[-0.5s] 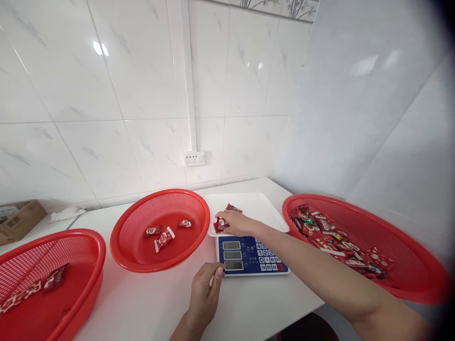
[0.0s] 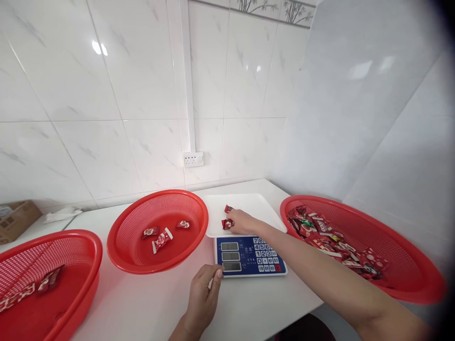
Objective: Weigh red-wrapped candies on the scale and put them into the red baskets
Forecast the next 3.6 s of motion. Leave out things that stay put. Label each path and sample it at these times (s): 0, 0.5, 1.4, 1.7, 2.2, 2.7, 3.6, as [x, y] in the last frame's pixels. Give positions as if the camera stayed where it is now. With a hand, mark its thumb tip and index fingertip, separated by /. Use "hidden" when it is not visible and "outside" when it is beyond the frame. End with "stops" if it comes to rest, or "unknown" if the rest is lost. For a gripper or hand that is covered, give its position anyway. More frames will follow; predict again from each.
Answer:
red candy with white label: [227, 224] [231, 216] [190, 227] stops
dark red wrapped candy: [229, 208] [228, 209] [188, 216] stops
right hand: [232, 230]/[230, 228] [234, 225]/[226, 214] [193, 210]/[193, 196] [265, 202]/[264, 189] [326, 250]/[320, 231] [311, 242]/[312, 229] [332, 218]/[329, 210]

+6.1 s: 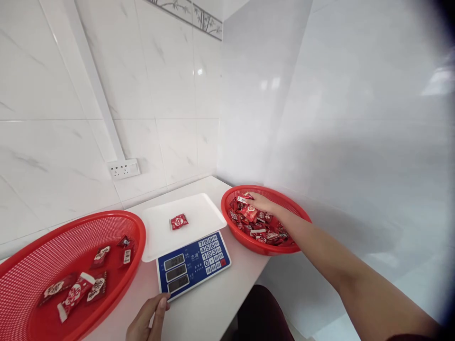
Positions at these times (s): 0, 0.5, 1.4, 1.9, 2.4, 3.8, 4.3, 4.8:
red candy with long white label: hidden [243, 199] [193, 218] stops
red candy with green stripe: hidden hidden [203, 219] [203, 217] [188, 231] stops
right hand: [243, 200]/[244, 199] [243, 200]/[244, 198] [197, 228]/[197, 219] [198, 221]/[198, 221] [197, 223]/[193, 220] [249, 218]/[242, 215] [243, 203]/[240, 206] [199, 203]/[200, 197]

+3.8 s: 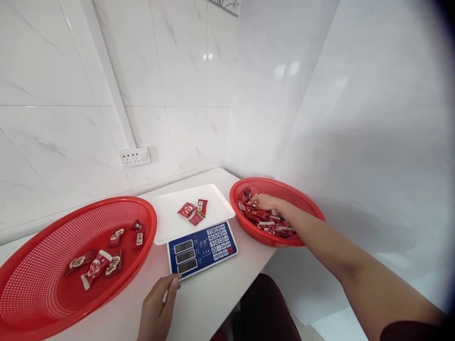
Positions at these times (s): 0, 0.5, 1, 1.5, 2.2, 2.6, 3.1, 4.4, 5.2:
red candy with dark print: hidden hidden [211, 194] [201, 195] hidden hidden hidden hidden hidden
red candy with gold print: hidden hidden hidden hidden hidden hidden [244, 189] [207, 214] [207, 214]
right hand: [257, 210]/[250, 207] [252, 195]/[248, 197] [208, 193]/[208, 187] [200, 196]/[198, 193] [251, 206]/[250, 204] [282, 249]/[271, 236] [244, 192]/[241, 190] [254, 196]/[250, 196] [253, 209]/[252, 207]

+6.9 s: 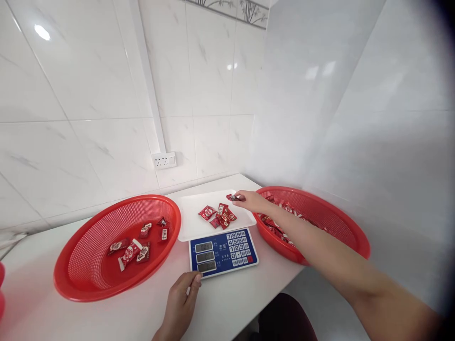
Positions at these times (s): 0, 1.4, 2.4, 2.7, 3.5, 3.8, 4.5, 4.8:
red candy with round white logo: [207, 213] [207, 213] [207, 213] [207, 213] [207, 213] [207, 213] [198, 198] [194, 191]
small dark red candy: [233, 197] [216, 208] stops
red plastic basket: hidden hidden [119, 267] [119, 267] [133, 244] [124, 246] stops
left hand: [200, 278]/[203, 280] [201, 277]/[204, 277] [200, 273]/[201, 274] [157, 254]/[147, 242] [174, 257]/[171, 241] [225, 232]/[216, 209] [223, 206]/[220, 200] [198, 194]/[195, 186]
right hand: [234, 202]/[234, 199] [249, 277]/[247, 283] [247, 286]/[244, 291] [246, 286]/[244, 292] [246, 289]/[243, 293] stops

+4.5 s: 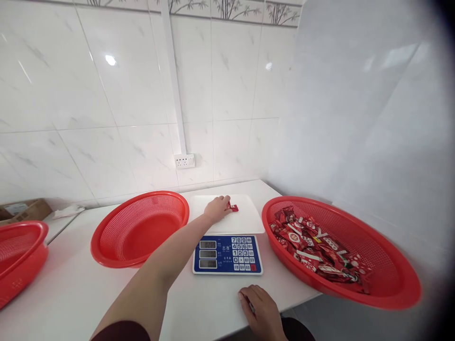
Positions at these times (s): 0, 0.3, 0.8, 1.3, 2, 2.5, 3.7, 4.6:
red candy with round white logo: [207, 196] [204, 190] [183, 203] [160, 217] stops
red candy with long white label: [233, 208] [233, 208] [233, 208] [236, 209] [196, 201] [172, 225] stops
left hand: [231, 209]/[229, 202] [208, 194]/[206, 186] [197, 206]/[194, 195] [241, 213]/[238, 205] [201, 203]/[198, 200] [204, 260]/[206, 257] [217, 277]/[218, 276] [214, 274]/[217, 277]
right hand: [243, 294]/[240, 297] [243, 294]/[240, 297] [243, 295]/[239, 298] [243, 294]/[240, 297] [242, 296]/[240, 299] [283, 262]/[277, 259] [292, 249]/[286, 243] [254, 205]/[255, 211]

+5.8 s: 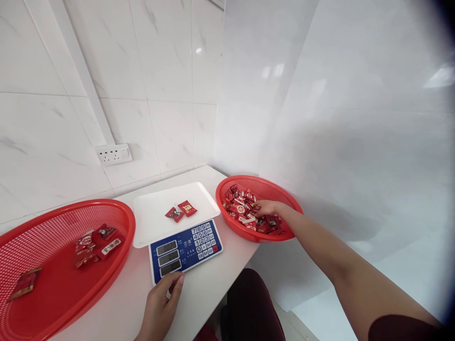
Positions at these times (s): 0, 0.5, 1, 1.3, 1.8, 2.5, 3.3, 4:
red candy with black lettering: hidden hidden [250, 196] [220, 194] [200, 210] [190, 216] [184, 218] [189, 215]
right hand: [255, 217]/[251, 209] [251, 204]/[252, 204] [247, 199]/[250, 199] [217, 189]/[219, 192] [194, 206]/[195, 206] [190, 200]/[187, 197] [179, 227]/[171, 206] [253, 210]/[249, 202]

